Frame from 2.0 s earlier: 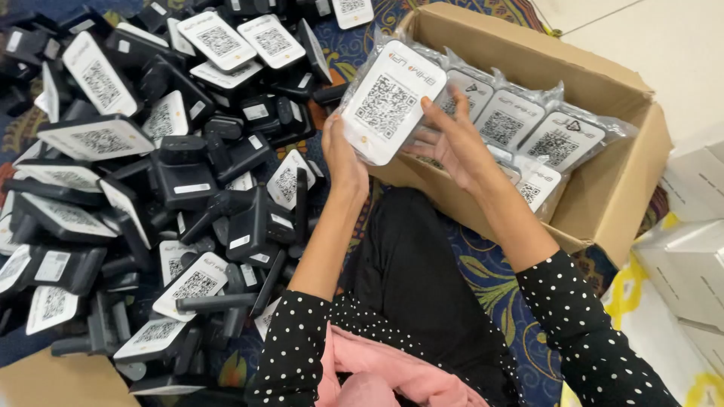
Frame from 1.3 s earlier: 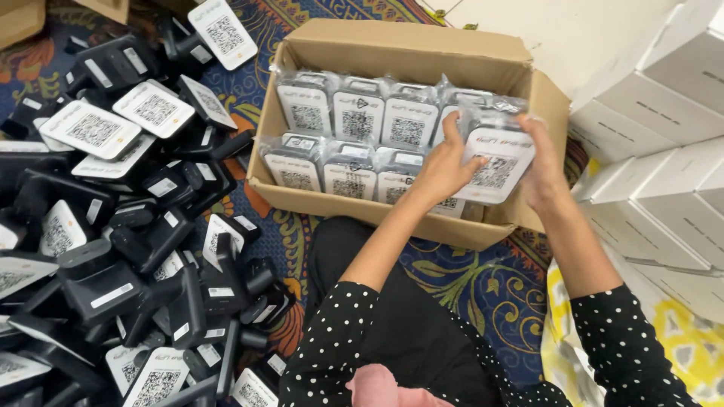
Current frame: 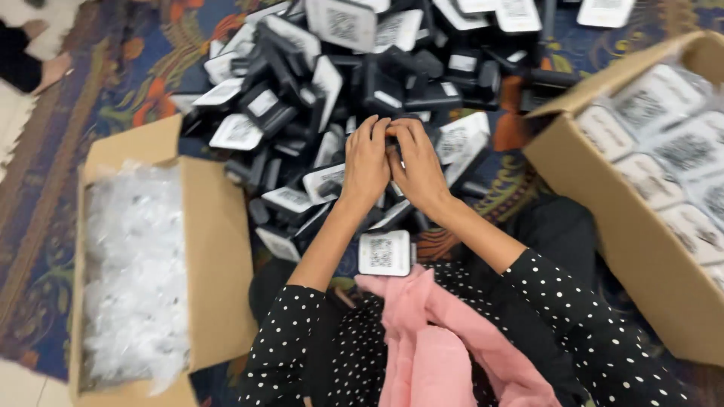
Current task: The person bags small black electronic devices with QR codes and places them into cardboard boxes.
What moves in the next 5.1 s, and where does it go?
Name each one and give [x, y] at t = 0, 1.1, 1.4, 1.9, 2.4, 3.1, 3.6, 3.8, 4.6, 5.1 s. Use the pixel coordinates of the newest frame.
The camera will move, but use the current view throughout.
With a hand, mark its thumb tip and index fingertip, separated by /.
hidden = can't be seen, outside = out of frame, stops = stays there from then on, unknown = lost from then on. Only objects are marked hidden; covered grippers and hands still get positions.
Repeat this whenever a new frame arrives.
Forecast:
clear plastic bag: hidden [137, 210] [243, 168] [371, 145] [372, 144] [397, 163] [411, 169] [413, 178] [363, 169] [356, 168]
left hand: [383, 149]/[385, 119] [133, 207]/[130, 201] [204, 153]/[212, 157] [294, 139]/[301, 136] [297, 143]/[316, 140] [320, 139]/[332, 121] [321, 129]/[345, 120] [354, 126]/[358, 135] [304, 122]/[295, 133] [437, 152]/[416, 121]
right hand: [391, 150]/[388, 132] [193, 228]/[191, 201] [262, 162]/[269, 130] [448, 106]/[446, 123] [455, 115]/[411, 130] [426, 180]/[390, 143] [376, 197]/[370, 153] [377, 216]/[361, 163] [396, 219]/[378, 166] [438, 180]/[431, 164]

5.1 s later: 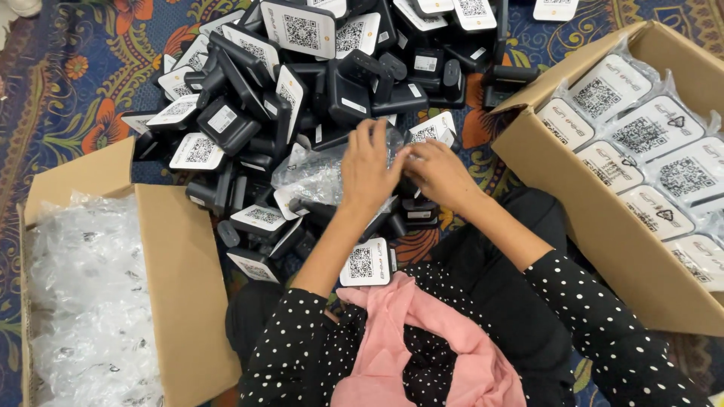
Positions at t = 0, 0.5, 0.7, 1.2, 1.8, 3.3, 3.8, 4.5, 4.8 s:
black QR code device: [428, 168] [428, 168] [439, 178] [389, 164] [379, 170] [356, 125] [359, 166] [352, 193] [348, 182]
clear plastic bag: [326, 172] [325, 177] [313, 175] [281, 174] [295, 162] [363, 130] [360, 170] [351, 199] [347, 182]
left hand: [406, 149]/[382, 119] [377, 173]/[387, 158] [359, 173]/[366, 163] [329, 155]/[342, 130] [328, 180]/[346, 139] [423, 229]/[446, 195] [328, 175]/[349, 136] [339, 179]/[358, 154] [374, 217]/[355, 157]
right hand: [410, 179]/[402, 163] [470, 150]/[448, 144] [469, 156]/[452, 151] [427, 169]/[419, 158] [406, 174]/[405, 174] [412, 152]/[394, 140] [359, 181]/[361, 176] [362, 179]/[355, 175] [365, 158]/[360, 152]

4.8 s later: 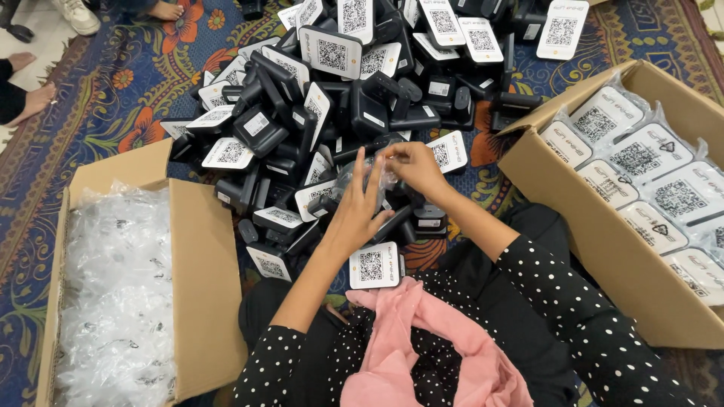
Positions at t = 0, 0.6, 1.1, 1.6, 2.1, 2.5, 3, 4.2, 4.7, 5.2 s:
black QR code device: [368, 183] [354, 188] [348, 181] [402, 111] [607, 95] [608, 100] [606, 106] [613, 100] [618, 103] [618, 103]
clear plastic bag: [368, 181] [354, 188] [348, 181] [399, 108] [604, 92] [608, 98] [606, 103] [613, 97] [619, 100] [619, 100]
left hand: [391, 213]/[378, 155] [353, 193]/[336, 163] [356, 189]/[348, 170] [377, 99]/[369, 90] [558, 121]/[558, 111] [563, 124]/[559, 109] [566, 140]/[584, 114] [567, 138]/[610, 105] [495, 136]/[502, 116] [321, 179]/[317, 163]
right hand: [383, 163]/[379, 157] [368, 200]/[336, 160] [362, 189]/[344, 146] [448, 129]/[453, 133] [639, 91]/[649, 81] [636, 95]/[663, 77] [616, 110]/[665, 87] [608, 115]/[666, 75] [548, 132]/[598, 98] [360, 178]/[365, 153]

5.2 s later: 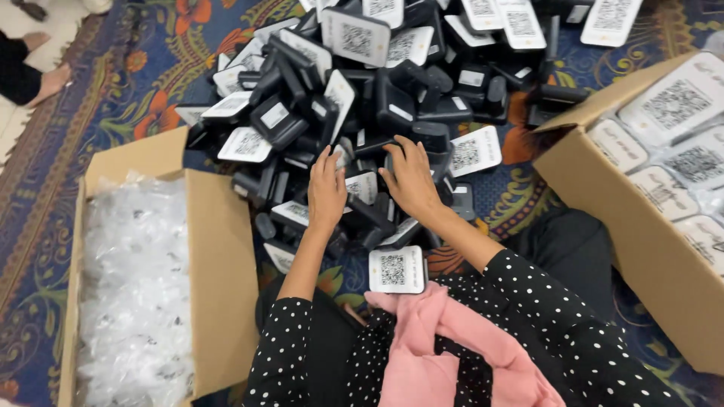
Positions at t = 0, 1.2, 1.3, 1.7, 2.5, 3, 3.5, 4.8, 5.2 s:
clear plastic bag: hidden [236, 203] [275, 204] [374, 159] [366, 159] [383, 169] [359, 146] [424, 151] [427, 134]
left hand: [341, 170]/[337, 153] [227, 189]/[222, 183] [267, 190]/[268, 175] [361, 155]/[371, 145] [301, 161]/[313, 162] [340, 163]/[339, 139] [322, 163]/[303, 139] [410, 189]/[420, 186] [425, 173]/[433, 171]
right hand: [381, 170]/[388, 145] [251, 211]/[249, 190] [292, 194]/[291, 176] [389, 189]/[397, 144] [426, 159]/[423, 157] [433, 148]/[429, 143] [455, 132]/[453, 135] [470, 141]/[464, 141] [491, 150]/[503, 146]

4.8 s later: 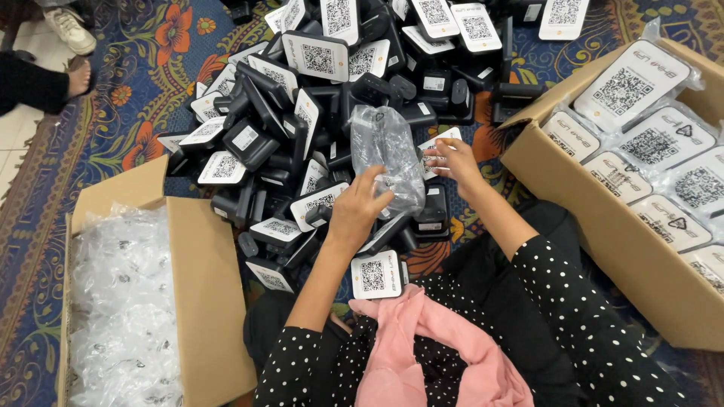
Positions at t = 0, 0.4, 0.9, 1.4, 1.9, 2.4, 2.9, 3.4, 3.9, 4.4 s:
black QR code device: [438, 153] [438, 153] [432, 148] [450, 126] [420, 129] [403, 175] [407, 193] [380, 179] [379, 161] [353, 196]
clear plastic bag: [386, 158] [388, 141] [386, 135] [376, 153] [362, 152] [377, 133] [391, 150] [371, 157] [391, 164] [366, 185]
left hand: [377, 197]/[386, 193] [391, 179]/[398, 177] [388, 180]/[398, 175] [359, 186]/[364, 188] [339, 148]/[345, 123] [341, 165]/[364, 128] [370, 187]/[389, 149] [381, 189]/[403, 143] [419, 221]/[443, 180] [396, 205]/[419, 160]
right hand: [437, 142]/[434, 142] [463, 147]/[474, 142] [427, 165]/[430, 173] [464, 123]/[462, 124] [435, 152]/[418, 122] [419, 187]/[407, 154] [409, 190]/[411, 176] [404, 181]/[398, 170] [414, 164]/[396, 161] [388, 191]/[379, 164]

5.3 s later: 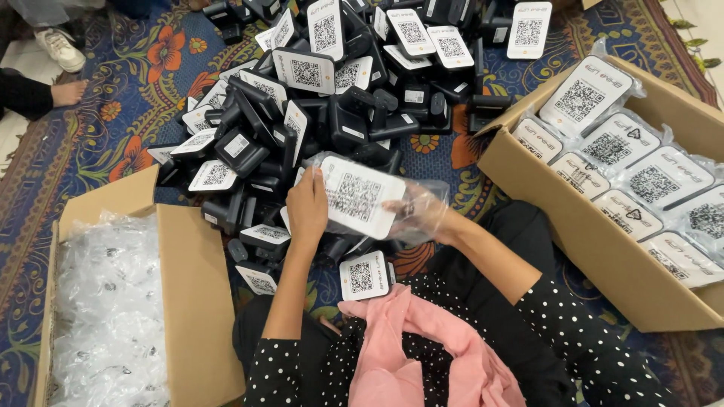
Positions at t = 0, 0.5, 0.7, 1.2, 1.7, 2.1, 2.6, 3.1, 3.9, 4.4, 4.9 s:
black QR code device: [359, 197] [356, 214] [362, 220] [377, 237] [392, 217] [393, 224] [372, 233] [361, 242] [392, 204] [462, 126] [587, 101]
clear plastic bag: [377, 201] [376, 212] [384, 217] [385, 218] [392, 200] [391, 208] [368, 223] [359, 240] [391, 201] [467, 124] [589, 97]
left hand: [318, 170]/[321, 172] [336, 170]/[311, 165] [368, 179]/[326, 143] [401, 211]/[377, 198] [377, 198]/[371, 181] [371, 192]/[370, 193] [346, 196]/[349, 194] [356, 206]/[360, 203] [384, 200]/[367, 176] [440, 147]/[440, 139] [549, 123]/[536, 96]
right hand: [384, 208]/[377, 187] [379, 219]/[372, 191] [381, 209]/[373, 190] [393, 181]/[384, 180] [410, 185]/[418, 143] [397, 186]/[407, 164] [371, 241]/[361, 203] [369, 240]/[349, 218] [387, 176]/[404, 155] [490, 142]/[509, 121] [587, 110]/[634, 82]

